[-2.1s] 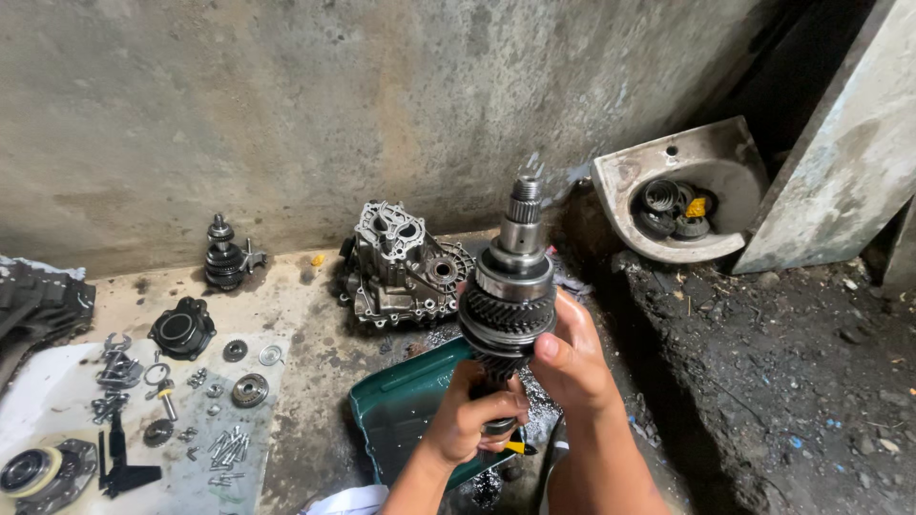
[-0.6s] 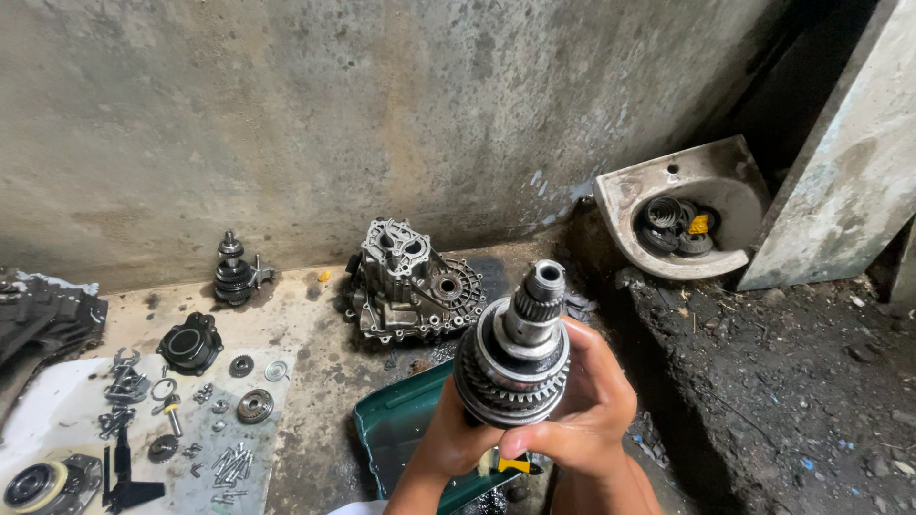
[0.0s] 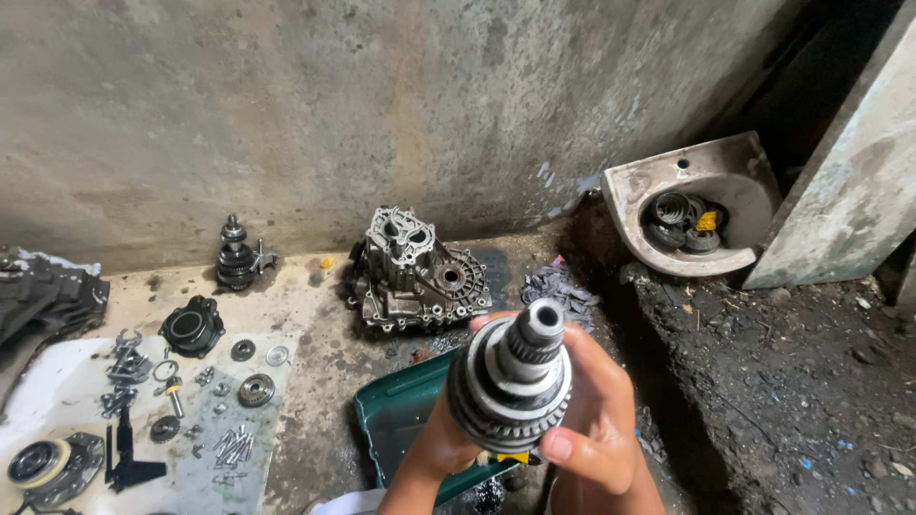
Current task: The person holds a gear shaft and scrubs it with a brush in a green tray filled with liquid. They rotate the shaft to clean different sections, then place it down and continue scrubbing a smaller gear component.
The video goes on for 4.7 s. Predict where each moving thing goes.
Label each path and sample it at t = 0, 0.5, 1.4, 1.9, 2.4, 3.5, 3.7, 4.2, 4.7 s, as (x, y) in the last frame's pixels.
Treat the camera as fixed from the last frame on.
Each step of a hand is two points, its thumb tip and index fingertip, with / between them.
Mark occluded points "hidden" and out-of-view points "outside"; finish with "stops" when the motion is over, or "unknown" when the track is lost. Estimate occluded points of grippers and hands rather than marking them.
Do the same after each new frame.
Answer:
steel gear shaft: (511, 386) (535, 353) (537, 336) (539, 372) (542, 378) (510, 330) (486, 338) (462, 342) (467, 340)
left hand: (523, 425)/(512, 346) (524, 410)/(524, 403) (521, 405)/(518, 400) (526, 415)/(519, 410) (531, 429)/(530, 397) (508, 398)/(483, 320) (500, 400)/(496, 359) (484, 385)/(473, 348) (502, 374)/(482, 339)
right hand: (556, 442)/(520, 325) (553, 398)/(543, 291) (554, 382)/(526, 300) (538, 448)/(506, 325) (563, 460)/(503, 340) (478, 358)/(516, 295) (461, 363)/(502, 295) (440, 370)/(490, 298) (458, 399)/(477, 309)

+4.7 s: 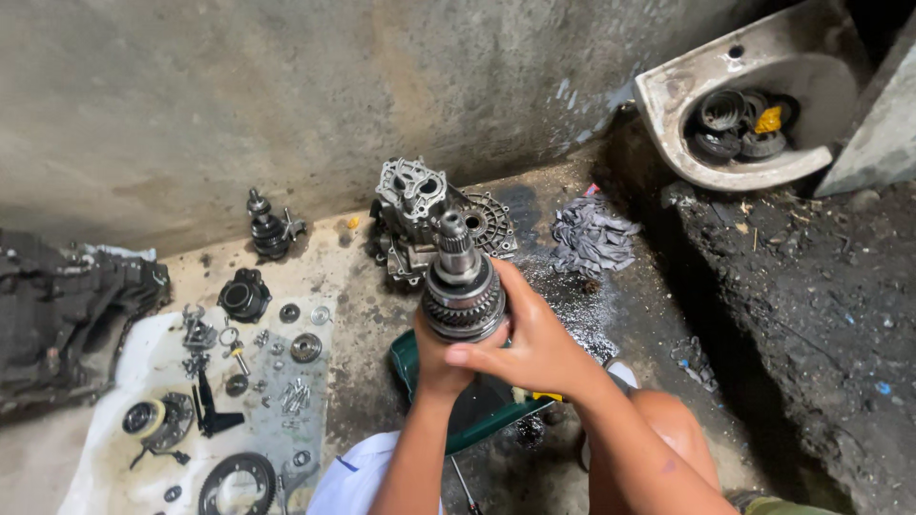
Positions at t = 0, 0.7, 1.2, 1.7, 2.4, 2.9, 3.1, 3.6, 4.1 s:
steel gear shaft: (462, 296) (447, 308) (424, 310) (423, 311) (423, 319) (420, 315) (421, 319) (412, 340) (407, 336)
left hand: (505, 326)/(484, 292) (497, 343)/(474, 301) (473, 355)/(460, 293) (477, 355)/(463, 292) (468, 344)/(440, 279) (469, 344)/(439, 277) (470, 347)/(443, 278) (462, 370)/(432, 291) (463, 360)/(429, 286)
right hand: (451, 358)/(468, 264) (443, 355)/(432, 332) (431, 370)/(429, 361) (425, 364)/(427, 346) (430, 349)/(442, 343) (423, 352)/(432, 344) (429, 352)/(437, 343) (421, 369)/(428, 358) (421, 365)/(429, 354)

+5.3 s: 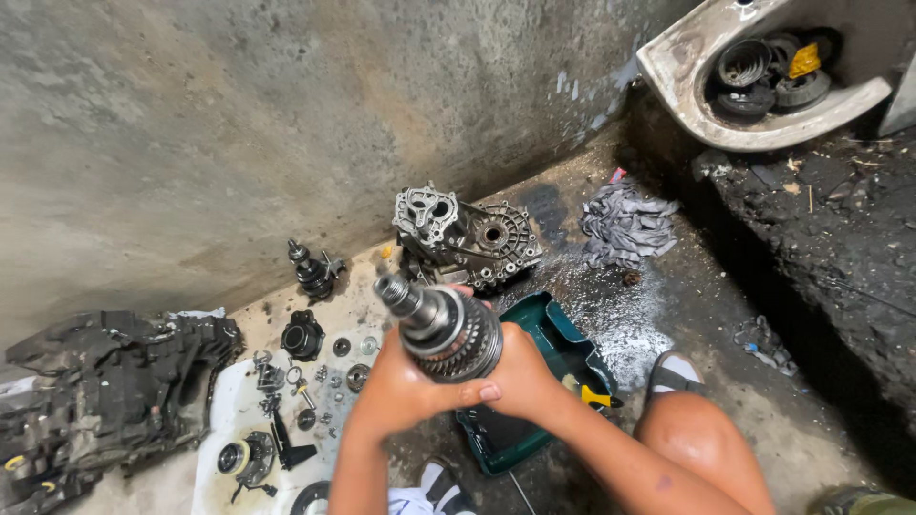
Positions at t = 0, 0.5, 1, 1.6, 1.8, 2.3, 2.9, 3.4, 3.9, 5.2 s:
steel gear shaft: (454, 340) (494, 301) (495, 300) (496, 305) (507, 300) (499, 298) (499, 306) (497, 302) (503, 311) (472, 380)
left hand: (488, 397)/(466, 295) (532, 345)/(499, 265) (529, 339)/(495, 264) (536, 345)/(504, 269) (547, 339)/(499, 256) (540, 339)/(496, 255) (541, 345)/(499, 261) (542, 333)/(490, 257) (544, 356)/(515, 276) (460, 359)/(442, 355)
right hand: (456, 371)/(454, 345) (481, 341)/(471, 312) (482, 338)/(480, 308) (483, 345)/(483, 307) (485, 345)/(488, 306) (481, 342)/(476, 310) (482, 345)/(478, 303) (478, 341)/(478, 304) (482, 342)/(488, 292) (471, 394)/(484, 375)

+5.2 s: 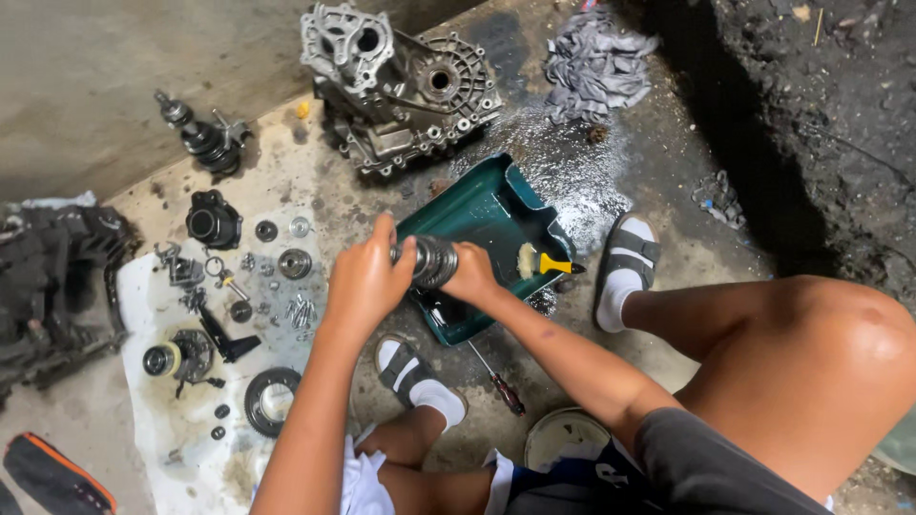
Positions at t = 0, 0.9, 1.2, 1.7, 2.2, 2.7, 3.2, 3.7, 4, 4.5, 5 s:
steel gear shaft: (426, 260) (447, 242) (442, 283) (443, 287) (441, 281) (447, 277) (458, 275) (454, 274) (448, 276) (453, 270) (443, 273)
yellow-handled paintbrush: (547, 263) (547, 263) (547, 263) (547, 263) (547, 263) (514, 264) (485, 270) (496, 268) (496, 265) (453, 248) (461, 260)
left hand: (412, 241)/(391, 237) (445, 324)/(431, 324) (441, 297)/(422, 308) (423, 303)/(404, 316) (423, 268)/(408, 285) (432, 257)/(420, 282) (452, 269)/(442, 267) (441, 263)/(433, 267) (424, 265)/(421, 270) (419, 217)/(448, 243) (425, 219)/(447, 241)
right hand: (425, 274)/(438, 252) (418, 265)/(443, 275) (438, 249)/(458, 273) (431, 258)/(443, 280) (458, 262)/(460, 287) (527, 264)/(523, 252) (487, 282)/(477, 262) (499, 287)/(484, 260) (487, 258)/(488, 255) (465, 234)/(455, 227) (465, 241)/(455, 235)

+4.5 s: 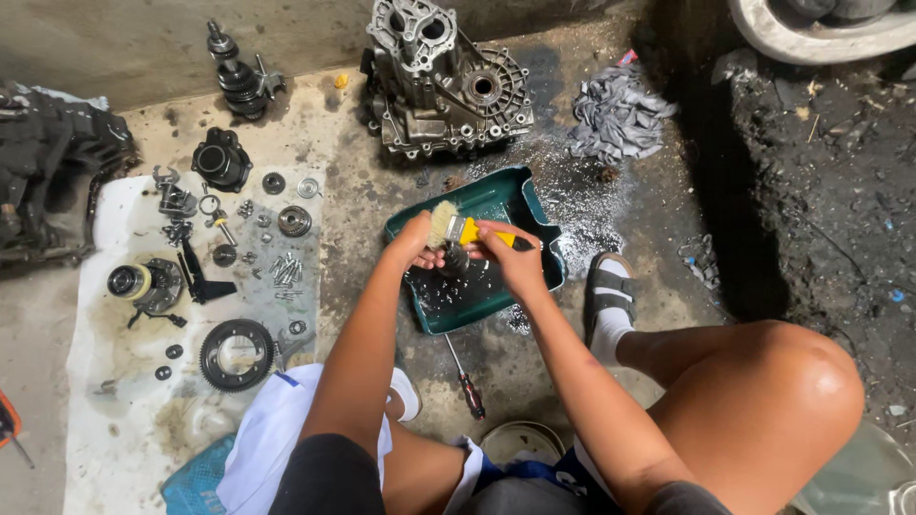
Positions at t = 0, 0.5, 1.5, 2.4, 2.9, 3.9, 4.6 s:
yellow-handled paintbrush: (469, 230) (473, 243) (502, 279) (485, 227) (491, 236) (516, 227) (511, 273)
left hand: (435, 203)/(454, 235) (439, 205)/(453, 233) (436, 253)/(425, 247) (448, 215)/(466, 245) (458, 226)/(470, 251) (448, 248)/(443, 262) (430, 243)/(421, 239)
right hand: (479, 224)/(470, 217) (476, 231)/(468, 224) (491, 305)/(489, 269) (492, 215)/(488, 211) (496, 210)/(492, 211) (499, 215)/(502, 213) (493, 289)/(490, 272)

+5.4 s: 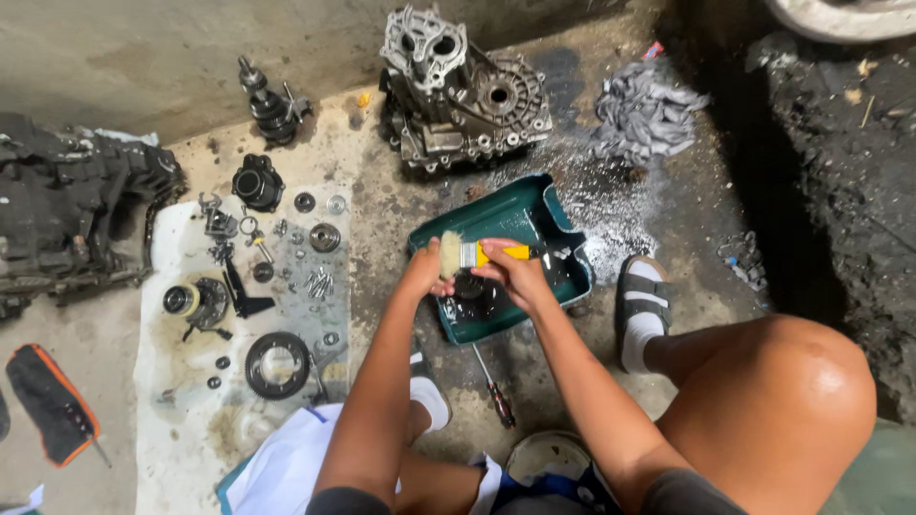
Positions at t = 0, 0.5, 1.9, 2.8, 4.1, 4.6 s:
yellow-handled paintbrush: (479, 253) (478, 261) (469, 271) (534, 251) (480, 250) (485, 259)
left hand: (441, 227)/(461, 260) (435, 235)/(452, 254) (424, 229)/(439, 269) (455, 262)/(442, 261) (440, 227)/(449, 268) (430, 225)/(460, 252)
right hand: (482, 237)/(475, 231) (471, 240)/(466, 236) (457, 247)/(452, 240) (523, 226)/(524, 222) (482, 235)/(474, 221) (479, 241)/(472, 234)

